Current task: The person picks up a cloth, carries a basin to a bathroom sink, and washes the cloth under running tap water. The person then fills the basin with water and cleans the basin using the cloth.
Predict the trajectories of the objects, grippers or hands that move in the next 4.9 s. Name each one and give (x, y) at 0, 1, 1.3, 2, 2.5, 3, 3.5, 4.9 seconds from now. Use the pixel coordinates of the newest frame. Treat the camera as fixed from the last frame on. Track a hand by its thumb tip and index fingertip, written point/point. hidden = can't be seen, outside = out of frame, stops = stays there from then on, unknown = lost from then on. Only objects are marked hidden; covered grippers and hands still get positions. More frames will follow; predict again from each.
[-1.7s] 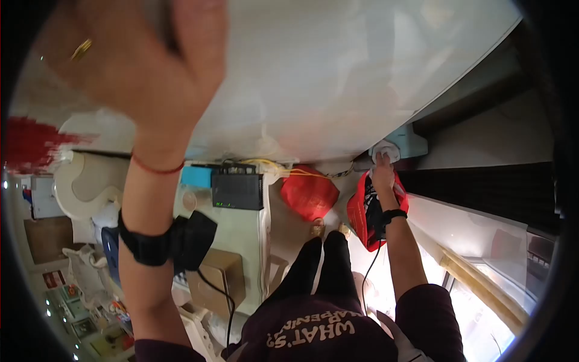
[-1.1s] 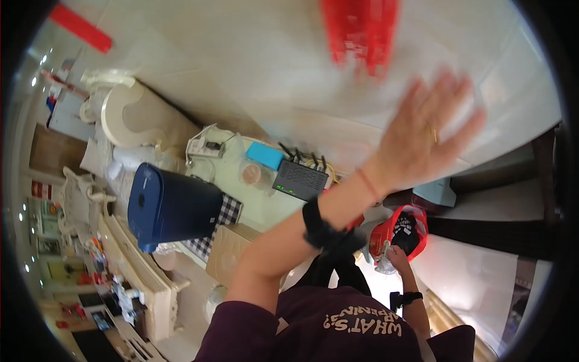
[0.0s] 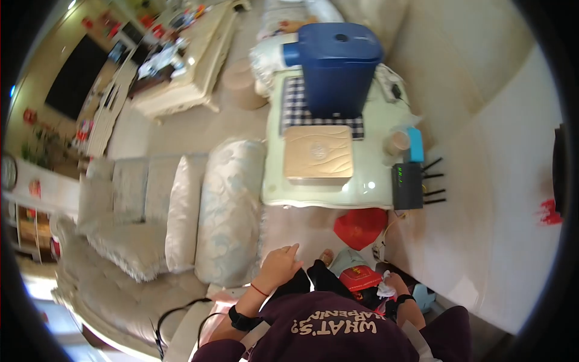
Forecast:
light grey cloth: (385, 288) (316, 268) hidden hidden hidden hidden hidden (96, 232)
left hand: (302, 261)/(297, 244) (238, 349)/(233, 342) (232, 354)/(227, 349) outside (166, 356)/(166, 354) (143, 338)/(146, 338) (131, 321)/(134, 322) (91, 265)/(93, 266)
right hand: (386, 276)/(388, 274) (296, 274)/(296, 270) (288, 278)/(292, 275) (225, 339)/(228, 336) (170, 341)/(173, 341) (154, 333)/(157, 332) (145, 310)/(147, 309) (86, 232)/(87, 231)

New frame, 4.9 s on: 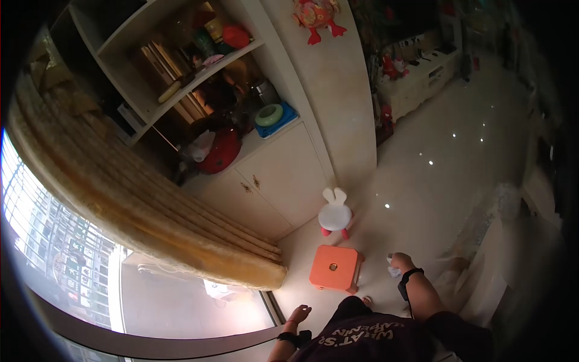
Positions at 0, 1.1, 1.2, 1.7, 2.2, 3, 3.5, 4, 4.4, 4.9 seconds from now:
light grey cloth: (394, 269) (453, 228) (456, 228) (482, 169) (495, 167) (525, 117) (546, 108) (545, 113) (545, 112) (534, 84)
translucent grey plastic basin: hidden hidden (544, 110) (544, 110) (544, 110) (544, 110) (544, 110) (544, 110) (543, 109) (533, 82)
left hand: (311, 306)/(308, 306) (393, 163)/(389, 169) (401, 159)/(395, 163) (420, 130)/(416, 133) (455, 93)/(453, 94) (482, 88)/(480, 90) (520, 85)/(518, 87) (539, 98)/(538, 99) (538, 99)/(537, 100) (527, 71)/(525, 73)
right hand: (391, 261)/(392, 259) (460, 211)/(459, 214) (465, 208)/(464, 216) (489, 149)/(488, 154) (500, 149)/(501, 155) (529, 104)/(529, 107) (545, 98)/(546, 100) (550, 117)/(551, 120) (549, 115)/(549, 117) (540, 88)/(540, 89)

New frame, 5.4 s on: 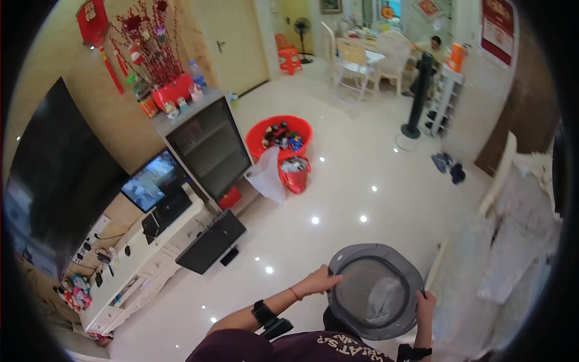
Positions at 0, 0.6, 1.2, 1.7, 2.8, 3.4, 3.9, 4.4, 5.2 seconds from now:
light grey cloth: (384, 299) (357, 142) (341, 75) (324, 53) (300, 37) (299, 33) (297, 31) (292, 34) (285, 46)
translucent grey plastic basin: (375, 291) (349, 141) (335, 76) (321, 53) (298, 37) (298, 33) (296, 30) (291, 34) (285, 45)
left hand: (343, 275)/(329, 272) (324, 133)/(314, 146) (320, 71)/(318, 78) (309, 47)/(307, 53) (290, 34)/(287, 38) (291, 31)/(289, 34) (291, 29)/(290, 32) (288, 34)/(288, 36) (284, 47)/(284, 48)
right hand: (420, 291)/(421, 298) (375, 127)/(376, 130) (350, 68)/(349, 70) (333, 49)/(333, 50) (306, 35)/(307, 36) (305, 31)/(306, 32) (302, 28)/(302, 29) (292, 31)/(292, 32) (284, 42)/(283, 44)

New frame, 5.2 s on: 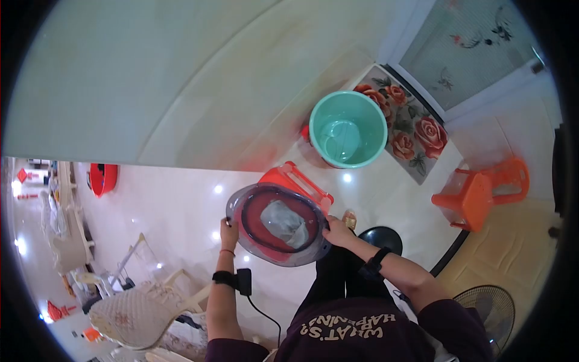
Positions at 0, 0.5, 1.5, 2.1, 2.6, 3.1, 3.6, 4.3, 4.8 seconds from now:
light grey cloth: (284, 224) (285, 226) (285, 226) (285, 226) (285, 226) (285, 226) (286, 228) (421, 106) (494, 44)
translucent grey plastic basin: (279, 224) (273, 228) (273, 228) (273, 228) (273, 228) (273, 231) (280, 230) (417, 109) (484, 43)
white-framed frosted glass door: (470, 50) (470, 50) (505, 16) (492, 35) (463, 29) stops
left hand: (236, 219)/(229, 216) (242, 224)/(220, 220) (436, 107)/(417, 97) (410, 130)/(395, 125) (341, 264)/(330, 271) (275, 261)/(261, 271) (269, 258)/(266, 260) (392, 133)/(388, 123) (472, 21)/(470, 17)

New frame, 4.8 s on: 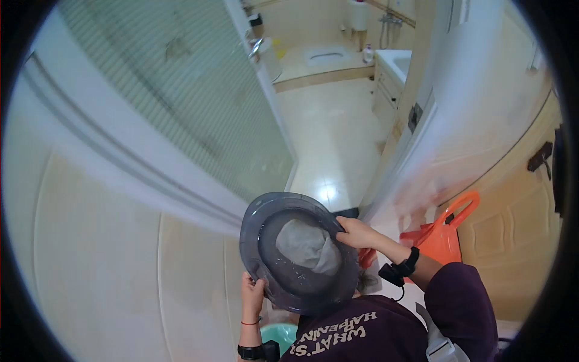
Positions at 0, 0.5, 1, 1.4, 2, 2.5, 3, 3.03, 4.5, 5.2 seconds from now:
light grey cloth: (308, 246) (314, 122) (346, 64) (384, 46) (420, 60) (424, 67) (419, 74) (420, 75) (469, 108) (467, 107)
translucent grey plastic basin: (299, 252) (314, 135) (342, 77) (379, 54) (411, 65) (414, 68) (419, 62) (419, 62) (424, 57) (425, 62)
left hand: (264, 279)/(260, 267) (278, 119)/(278, 115) (318, 54)/(320, 52) (364, 30)/(365, 29) (406, 38)/(409, 37) (414, 40)/(417, 40) (417, 43)/(417, 41) (417, 43)/(418, 41) (423, 36)/(425, 35) (420, 48)/(418, 47)
right hand: (339, 232)/(337, 223) (351, 126)/(351, 126) (369, 70)/(368, 72) (401, 57)/(401, 59) (428, 75)/(427, 77) (426, 80)/(433, 85) (421, 77)/(427, 76) (421, 76)/(427, 76) (472, 107)/(479, 109) (460, 67)/(460, 60)

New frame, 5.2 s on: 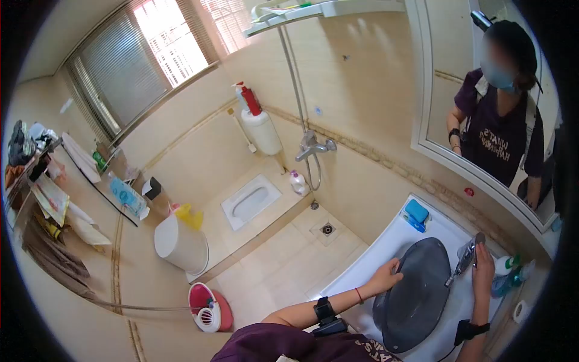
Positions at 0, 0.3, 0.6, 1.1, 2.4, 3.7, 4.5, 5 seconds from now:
translucent grey plastic basin: (413, 294) (412, 297) (410, 293) (411, 293) (422, 302) (411, 305) (426, 308) (427, 305)
left hand: (402, 271)/(396, 269) (399, 274)/(392, 272) (400, 276)/(393, 273) (401, 276)/(393, 274) (404, 280)/(399, 280) (393, 282)/(390, 279) (402, 285)/(404, 280) (405, 282)/(404, 274)
right hand: (478, 262)/(480, 242) (472, 254)/(477, 240) (454, 277)/(445, 277) (439, 285)/(437, 286) (446, 321)/(448, 312) (442, 322)/(440, 318) (448, 330)/(448, 325) (442, 333)/(443, 327)

